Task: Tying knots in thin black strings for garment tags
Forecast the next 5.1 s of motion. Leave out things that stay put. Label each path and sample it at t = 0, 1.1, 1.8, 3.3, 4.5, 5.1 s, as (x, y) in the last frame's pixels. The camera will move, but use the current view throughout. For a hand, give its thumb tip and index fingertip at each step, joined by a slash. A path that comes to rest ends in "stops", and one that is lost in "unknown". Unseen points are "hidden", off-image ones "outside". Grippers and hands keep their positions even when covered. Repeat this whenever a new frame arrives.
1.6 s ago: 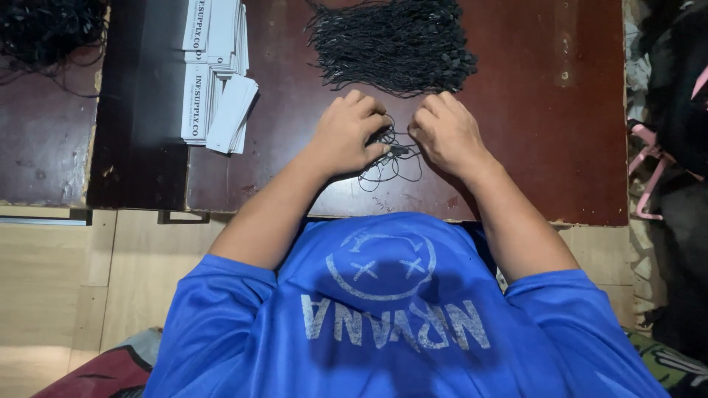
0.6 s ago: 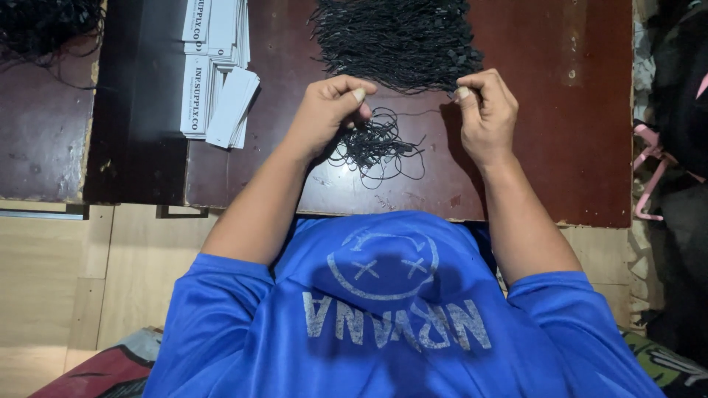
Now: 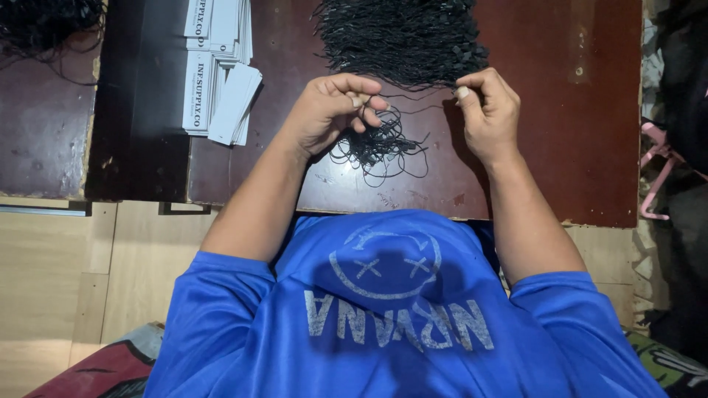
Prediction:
left hand: (367, 104)/(379, 89) (347, 77)/(330, 88) (350, 89)/(332, 89) (377, 104)/(356, 96) (389, 117)/(384, 98) (366, 81)/(335, 30)
right hand: (464, 86)/(459, 87) (476, 76)/(475, 82) (461, 98)/(464, 103) (455, 107)/(443, 105) (431, 107)/(423, 97) (448, 98)/(480, 40)

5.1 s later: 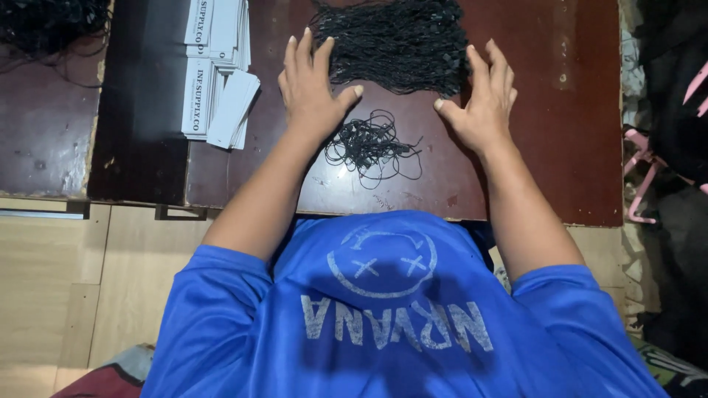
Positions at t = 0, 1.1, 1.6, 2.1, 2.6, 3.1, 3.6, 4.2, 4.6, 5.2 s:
left hand: (360, 89)/(331, 41) (363, 72)/(341, 24) (377, 86)/(351, 28) (363, 75)/(345, 24) (373, 115)/(379, 114) (382, 143)/(394, 109) (386, 139)/(388, 117) (392, 144)/(395, 118) (391, 122)/(393, 102) (391, 126)/(388, 124)
right hand: (439, 105)/(468, 50) (434, 82)/(447, 26) (444, 87)/(449, 41) (438, 81)/(442, 61) (390, 131)/(388, 130) (391, 123)/(399, 130) (402, 143)/(412, 142) (399, 135)/(406, 134) (415, 117)/(412, 117) (417, 112)/(412, 109)

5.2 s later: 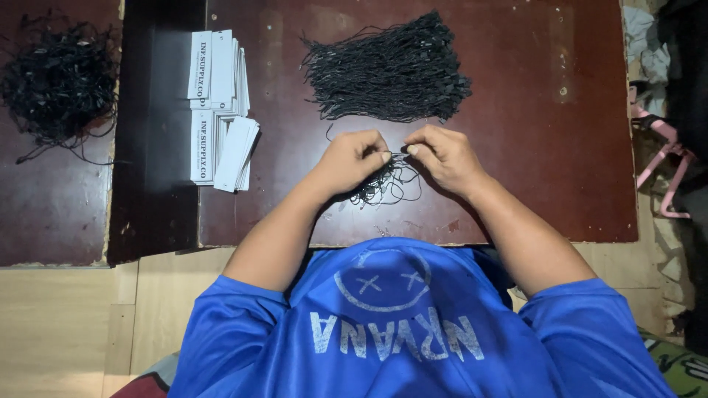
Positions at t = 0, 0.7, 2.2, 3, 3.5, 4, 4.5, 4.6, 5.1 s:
thin black tag string: (397, 155) (403, 159) (401, 126) (400, 138) (396, 140) (389, 140) (394, 148) (396, 150) (392, 124)
left hand: (388, 159)/(384, 156) (399, 164)/(393, 161) (361, 124)/(365, 127) (373, 137)/(373, 141) (368, 137)/(370, 136) (358, 126)/(361, 125) (366, 145)/(366, 145) (367, 148)/(366, 150) (340, 117)/(340, 118)
right hand: (411, 144)/(406, 141) (412, 148)/(409, 143) (442, 119)/(440, 118) (436, 130)/(433, 130) (428, 137)/(427, 137) (420, 143)/(423, 148) (426, 143)/(431, 146) (426, 146)/(430, 147) (443, 132)/(445, 134)

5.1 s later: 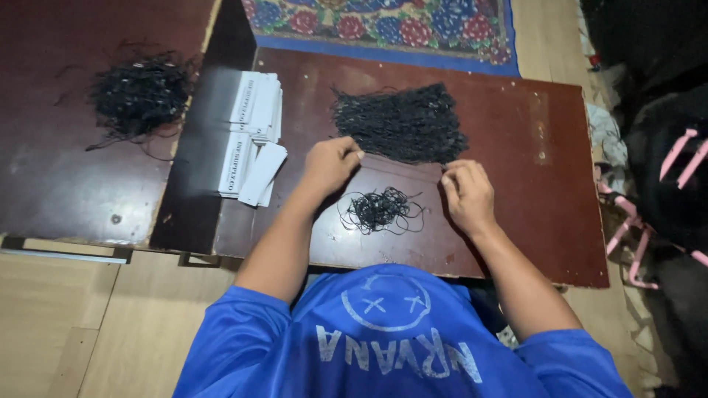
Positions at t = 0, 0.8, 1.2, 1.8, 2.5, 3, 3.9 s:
left hand: (358, 154)/(357, 155) (342, 157)/(341, 156) (348, 162)/(350, 161) (354, 162)/(350, 159) (355, 155)/(347, 154) (390, 196)/(382, 187) (392, 193)/(388, 185)
right hand: (445, 176)/(447, 178) (459, 174)/(452, 175) (453, 182)/(446, 183) (446, 182)/(445, 173) (443, 181)/(442, 169) (414, 209)/(422, 209) (409, 208)/(414, 206)

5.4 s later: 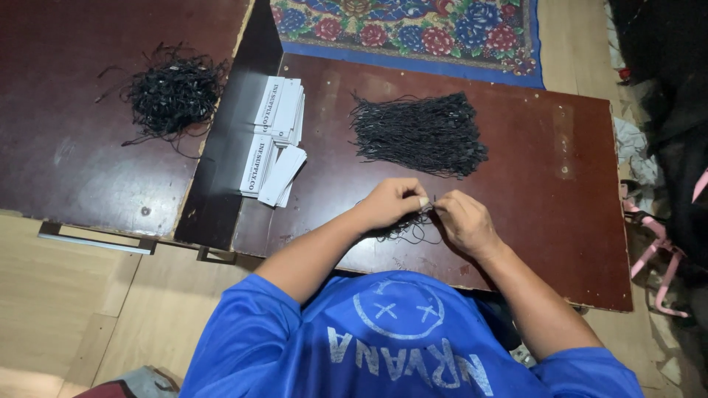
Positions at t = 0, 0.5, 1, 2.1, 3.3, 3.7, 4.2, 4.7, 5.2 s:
thin black tag string: (429, 206) (425, 199) (422, 193) (425, 191) (422, 181) (420, 182) (420, 181) (422, 177) (414, 177)
left hand: (426, 202)/(426, 202) (416, 196)/(416, 196) (410, 184)/(407, 188) (409, 186)/(405, 185) (398, 174)/(397, 175) (398, 173)/(393, 176) (396, 172)/(394, 174) (383, 171)/(388, 166) (366, 166)/(367, 164)
right hand: (438, 204)/(435, 206) (439, 206)/(438, 201) (440, 200)/(438, 198) (446, 196)/(446, 195) (450, 194)/(449, 192) (450, 194)/(448, 193) (449, 194)/(448, 193) (461, 189)/(459, 187) (465, 188)/(464, 184)

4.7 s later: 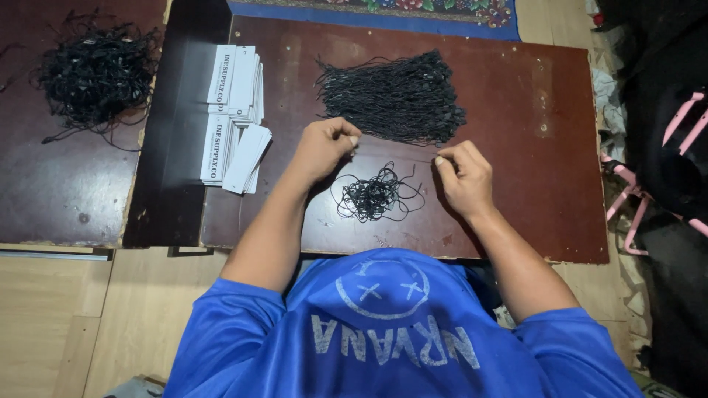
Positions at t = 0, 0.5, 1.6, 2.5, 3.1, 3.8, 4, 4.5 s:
left hand: (357, 144)/(361, 139) (339, 140)/(340, 138) (339, 141)/(330, 137) (334, 142)/(338, 141) (330, 142)/(339, 140) (375, 167)/(371, 158) (379, 181)/(374, 169) (379, 183)/(369, 171)
right hand: (440, 157)/(438, 155) (444, 156)/(443, 152) (442, 154)/(446, 151) (452, 159)/(442, 157) (449, 158)/(441, 154) (423, 175)/(420, 170) (405, 194)/(408, 190) (398, 202)/(406, 199)

